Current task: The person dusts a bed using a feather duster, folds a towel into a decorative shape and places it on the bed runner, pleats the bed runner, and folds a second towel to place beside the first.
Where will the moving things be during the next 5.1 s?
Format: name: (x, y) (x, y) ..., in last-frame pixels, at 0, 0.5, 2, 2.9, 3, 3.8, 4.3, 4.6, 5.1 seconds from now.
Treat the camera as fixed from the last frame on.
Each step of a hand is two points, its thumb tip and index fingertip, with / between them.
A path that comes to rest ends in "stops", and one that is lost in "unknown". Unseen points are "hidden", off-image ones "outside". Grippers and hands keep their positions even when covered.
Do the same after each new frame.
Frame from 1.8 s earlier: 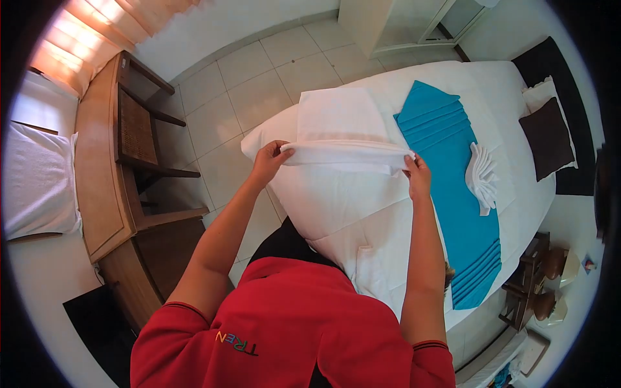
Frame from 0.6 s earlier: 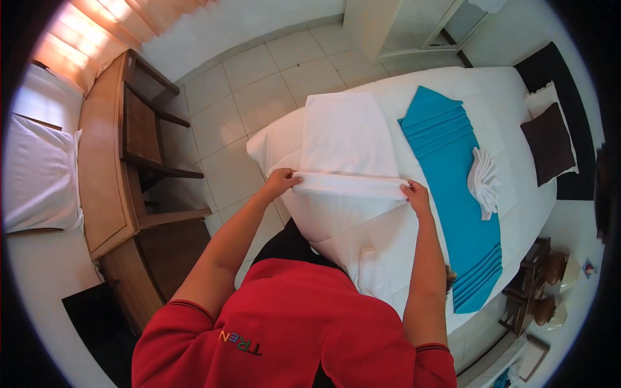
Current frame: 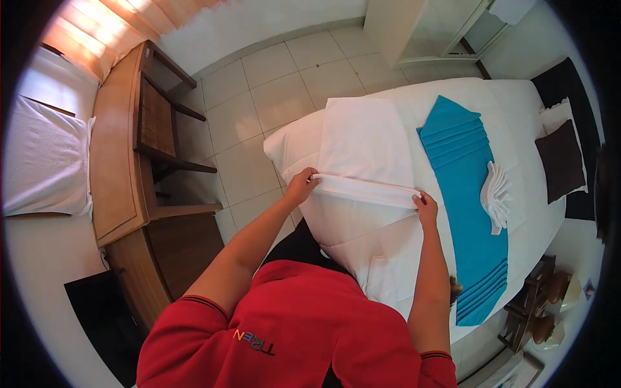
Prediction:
white towel: (365, 155) (365, 156) (364, 155) (364, 157) (364, 157) (371, 179) (372, 178) (371, 178) (375, 169)
left hand: (320, 181)/(316, 176) (322, 183)/(316, 172) (315, 184)/(317, 171) (314, 191)/(317, 177) (314, 190)/(317, 175) (316, 204)/(322, 191) (315, 196)/(319, 184) (314, 192)/(317, 183) (313, 124)/(314, 122)
right hand: (413, 197)/(417, 191) (409, 196)/(412, 194) (410, 192)/(416, 183) (410, 199)/(416, 187) (409, 199)/(414, 188) (412, 222)/(416, 210) (417, 223)/(420, 214) (420, 222)/(425, 215) (450, 176)/(450, 173)

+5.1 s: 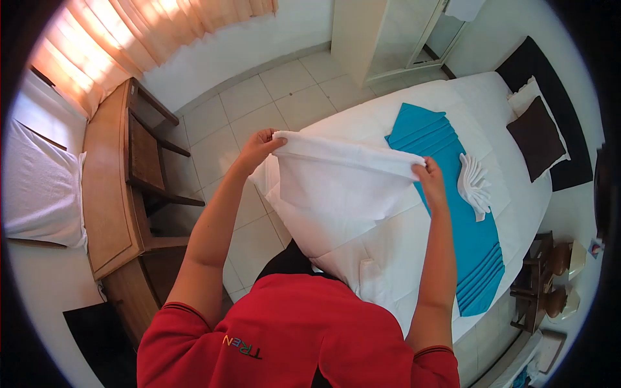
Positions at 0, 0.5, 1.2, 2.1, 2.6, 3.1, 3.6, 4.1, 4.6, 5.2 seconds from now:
white towel: (344, 173) (351, 160) (346, 196) (348, 190) (348, 189) (349, 194) (348, 195) (347, 195) (347, 196) (348, 208)
left hand: (285, 141)/(286, 140) (287, 174)/(288, 162) (325, 235)/(333, 217) (301, 195)/(300, 187) (300, 193)/(298, 185) (300, 205)/(299, 197) (300, 209)/(298, 199) (303, 209)/(299, 186) (301, 211)/(311, 191) (297, 215)/(300, 205)
right hand: (415, 168)/(414, 165) (422, 192)/(427, 183) (355, 237)/(358, 220) (396, 214)/(401, 208) (398, 212)/(402, 210) (394, 226)/(401, 220) (390, 227)/(397, 219) (384, 227)/(393, 222) (389, 228)/(390, 211) (396, 242)/(398, 232)

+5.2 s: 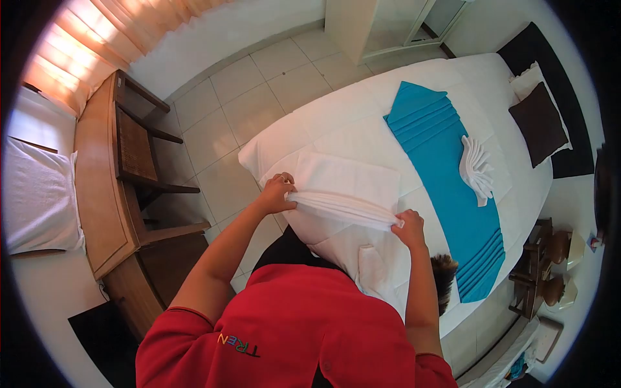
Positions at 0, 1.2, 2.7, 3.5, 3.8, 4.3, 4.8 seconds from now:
white towel: (345, 194) (347, 190) (349, 193) (344, 206) (338, 211) (384, 175) (374, 182)
left hand: (291, 203)/(295, 192) (301, 184)/(300, 173) (297, 195)/(308, 178) (319, 204)/(334, 198) (322, 196)/(336, 191) (371, 197)/(366, 170) (379, 190)/(398, 178)
right hand: (396, 228)/(398, 218) (391, 210)/(396, 208) (396, 225)/(401, 206) (359, 216)/(353, 200) (355, 233)/(349, 218) (354, 209)/(368, 193) (379, 196)/(411, 169)

